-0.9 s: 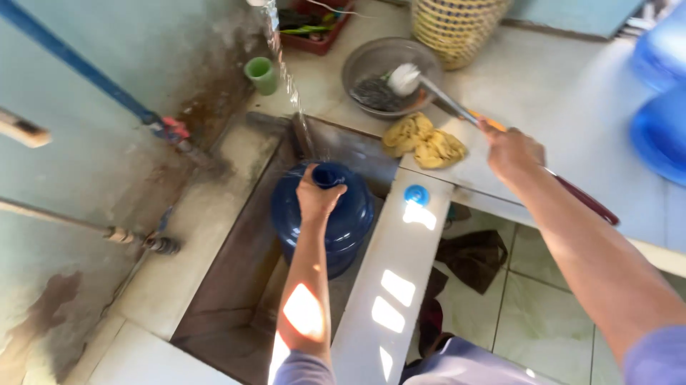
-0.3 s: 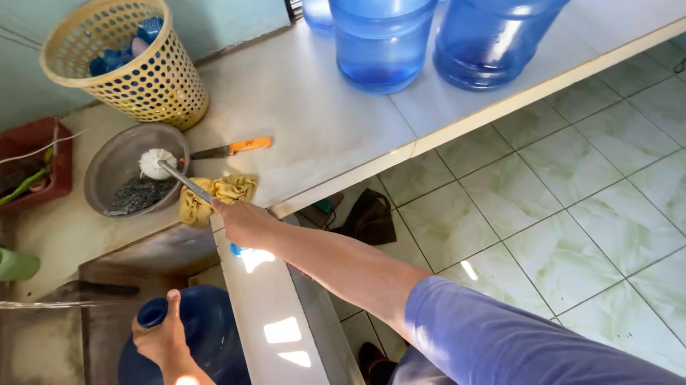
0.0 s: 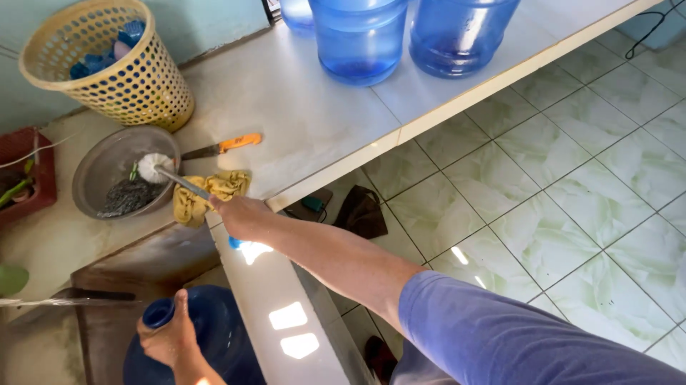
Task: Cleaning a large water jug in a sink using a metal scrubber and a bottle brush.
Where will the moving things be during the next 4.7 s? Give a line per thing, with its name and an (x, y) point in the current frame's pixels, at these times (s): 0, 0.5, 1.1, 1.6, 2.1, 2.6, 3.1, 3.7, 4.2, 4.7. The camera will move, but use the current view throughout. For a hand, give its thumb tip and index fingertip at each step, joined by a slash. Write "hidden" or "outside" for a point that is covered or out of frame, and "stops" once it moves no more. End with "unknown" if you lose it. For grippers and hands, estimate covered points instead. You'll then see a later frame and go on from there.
large blue water jug: (204, 340) (203, 357) (203, 349) (206, 357) outside outside outside outside outside outside
long-handled bottle brush with white bristles: (202, 192) (204, 203) (197, 256) (242, 377) (303, 384) outside outside (256, 376) (234, 341) (254, 230)
left hand: (183, 293)/(161, 318) (183, 302)/(157, 326) (184, 308)/(163, 332) (201, 317)/(170, 322) (207, 354)/(170, 362) (240, 354)/(209, 361) (247, 358)/(210, 358) (236, 365)/(211, 371) (236, 355)/(206, 361) (223, 338)/(206, 347)
right hand: (231, 214)/(211, 193) (240, 231)/(215, 206) (226, 278)/(200, 250) (305, 382)/(256, 370) outside/(313, 377) outside outside outside/(288, 378) (278, 345)/(252, 323) (298, 215)/(298, 203)

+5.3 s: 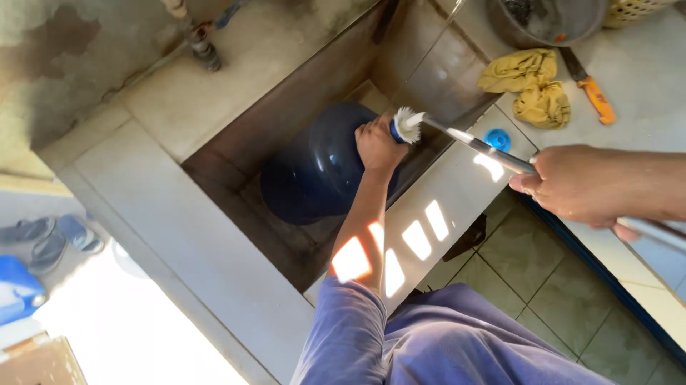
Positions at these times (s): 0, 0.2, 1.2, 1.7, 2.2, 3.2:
large blue water jug: (322, 164) (323, 162) (324, 169) (369, 180) (377, 176) (356, 173)
long-handled bottle brush with white bristles: (504, 158) (442, 159) (459, 131) (483, 143) (493, 189) (473, 184)
left hand: (403, 138)/(394, 120) (398, 150)/(395, 135) (452, 144)/(443, 119) (490, 180)/(497, 147) (494, 185)/(504, 179) (477, 193)/(493, 183)
right hand: (512, 178)/(548, 189) (456, 170)/(474, 173) (468, 143)/(467, 132) (507, 158)/(502, 148) (506, 204)/(504, 192) (499, 203)/(499, 198)

